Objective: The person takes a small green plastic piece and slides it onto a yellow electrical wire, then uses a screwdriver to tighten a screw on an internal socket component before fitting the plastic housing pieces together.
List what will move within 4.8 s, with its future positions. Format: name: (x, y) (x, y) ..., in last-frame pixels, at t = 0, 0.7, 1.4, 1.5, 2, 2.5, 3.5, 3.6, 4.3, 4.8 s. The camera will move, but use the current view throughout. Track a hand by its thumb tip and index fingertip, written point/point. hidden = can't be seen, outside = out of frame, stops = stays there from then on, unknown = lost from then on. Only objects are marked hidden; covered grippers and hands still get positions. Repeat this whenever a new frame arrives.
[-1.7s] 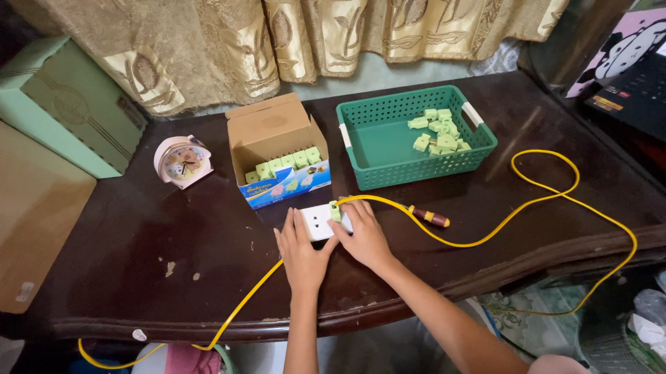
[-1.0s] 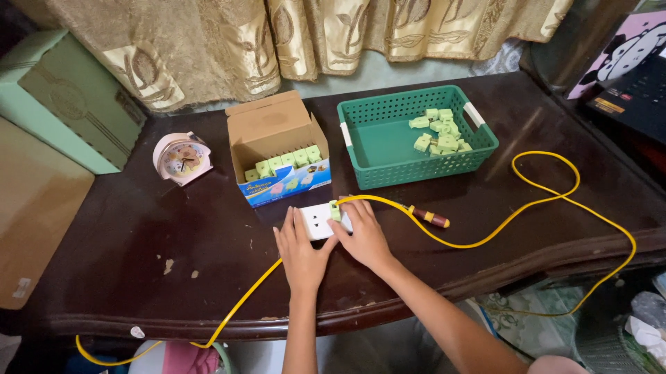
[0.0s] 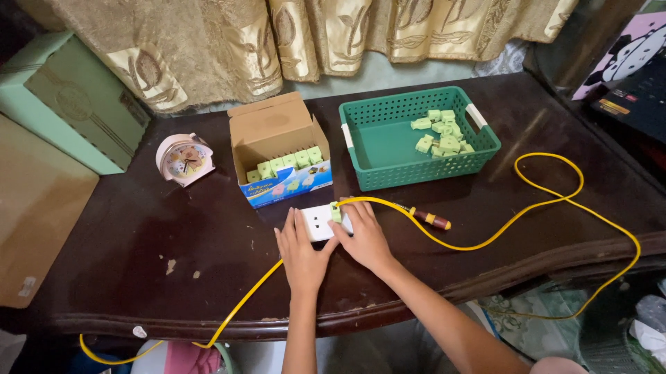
light green plug housing: (336, 213) (336, 213) (336, 213) (336, 213) (336, 213) (336, 213) (340, 211) (342, 212) (389, 219) (391, 218)
yellow electrical wire: (566, 198) (566, 198) (566, 198) (566, 198) (566, 198) (566, 198) (562, 197) (563, 197) (571, 183) (574, 188)
maroon and yellow screwdriver: (426, 217) (426, 217) (426, 217) (426, 217) (426, 217) (426, 217) (426, 217) (426, 217) (416, 210) (438, 191)
left hand: (339, 236)/(298, 210) (340, 237)/(298, 210) (340, 236)/(298, 210) (340, 236)/(298, 209) (341, 236)/(298, 209) (340, 236)/(298, 209) (342, 236)/(311, 204) (344, 235)/(324, 205) (386, 229)/(380, 211) (390, 226)/(384, 211)
right hand: (333, 225)/(337, 210) (329, 223)/(335, 205) (331, 223)/(335, 208) (332, 223)/(335, 208) (331, 222)/(336, 208) (329, 222)/(335, 207) (334, 221)/(342, 207) (336, 223)/(344, 208) (420, 212)/(428, 212) (441, 180)/(444, 174)

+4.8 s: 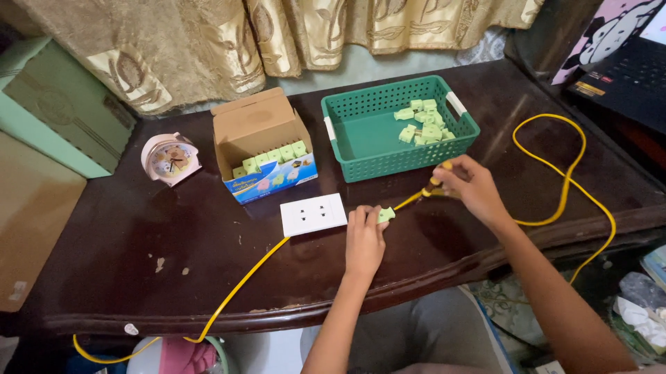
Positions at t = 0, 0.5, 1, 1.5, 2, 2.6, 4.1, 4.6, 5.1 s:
maroon and yellow screwdriver: (432, 186) (396, 193) (387, 195) (382, 196) (388, 197) (399, 196) (409, 221) (407, 221) (401, 213)
right hand: (435, 175)/(438, 169) (399, 182)/(401, 171) (396, 185)/(382, 173) (378, 188)/(376, 181) (388, 184)/(380, 173) (404, 188)/(395, 185) (403, 231)/(410, 224) (399, 227)/(409, 226) (405, 222)/(405, 225)

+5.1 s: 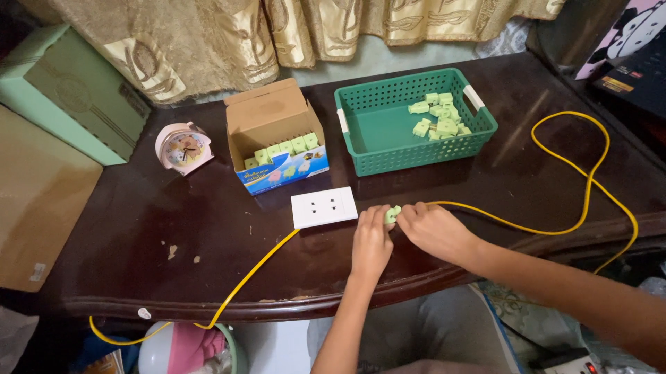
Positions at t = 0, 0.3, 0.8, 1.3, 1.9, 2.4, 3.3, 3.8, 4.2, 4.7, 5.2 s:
maroon and yellow screwdriver: (410, 209) (406, 204) (399, 194) (391, 194) (386, 196) (381, 197) (386, 195) (391, 196) (392, 199) (397, 202) (400, 201)
right hand: (414, 219)/(414, 222) (412, 212)/(404, 212) (392, 191)/(402, 180) (399, 183)/(386, 175) (386, 183)/(381, 169) (378, 182)/(369, 182) (391, 179)/(373, 174) (399, 174)/(382, 172) (390, 186)/(390, 182) (393, 189)/(396, 182) (399, 184)/(401, 183)

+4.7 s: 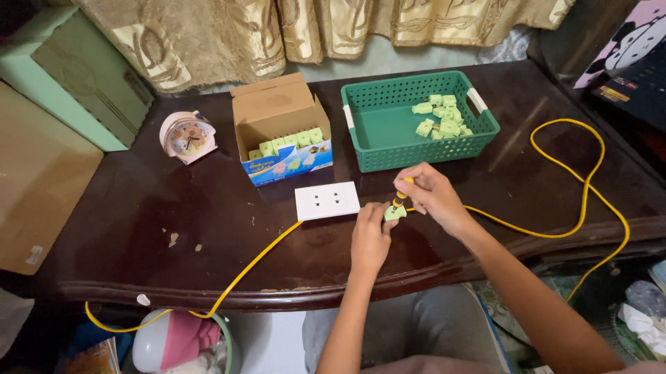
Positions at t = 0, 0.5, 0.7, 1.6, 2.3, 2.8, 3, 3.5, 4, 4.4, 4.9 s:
maroon and yellow screwdriver: (402, 194) (405, 194) (408, 191) (408, 193) (413, 193) (423, 188) (420, 190) (416, 192) (414, 190) (438, 186) (449, 189)
left hand: (397, 220)/(389, 204) (395, 219)/(389, 203) (397, 220)/(390, 203) (397, 220)/(388, 200) (396, 219)/(387, 198) (399, 233)/(383, 198) (404, 235)/(381, 195) (411, 229)/(386, 207) (417, 228)/(390, 206) (419, 232)/(390, 203) (407, 225)/(392, 217)
right hand: (399, 181)/(401, 176) (405, 177)/(406, 176) (419, 170)/(403, 170) (417, 172)/(404, 172) (415, 178)/(405, 173) (429, 168)/(418, 164) (426, 172)/(415, 170) (425, 174)/(415, 173) (426, 174)/(417, 174) (450, 182)/(449, 177) (422, 214)/(425, 208)

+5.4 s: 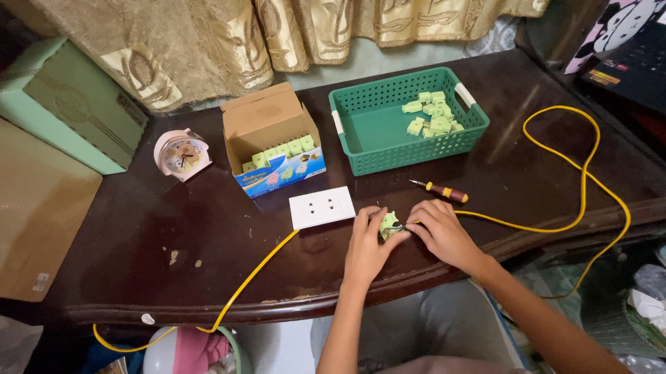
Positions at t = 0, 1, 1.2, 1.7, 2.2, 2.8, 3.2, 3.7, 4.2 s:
yellow electrical wire: (584, 170) (583, 171) (578, 168) (599, 183) stops
maroon and yellow screwdriver: (442, 191) (442, 191) (442, 191) (441, 188) (414, 207) (402, 219) (403, 217) (400, 216) (399, 222)
brass plug prong with screw: hidden (381, 217) (380, 217) (364, 225) (362, 211) (368, 208) stops
brass plug prong: hidden (383, 222) (382, 221) (365, 231) stops
left hand: (405, 235)/(387, 211) (380, 221)/(379, 217) (378, 220)/(378, 219) (357, 226)/(356, 231) (359, 219)/(358, 216) (365, 217)/(361, 206) (368, 218)/(364, 208) stops
right hand: (409, 226)/(410, 226) (410, 214)/(410, 212) (403, 216)/(403, 214) (435, 182)/(445, 177) (405, 213)/(411, 196) (390, 222)/(391, 209) (390, 220)/(392, 208) (389, 218)/(390, 207) (389, 223)/(393, 213)

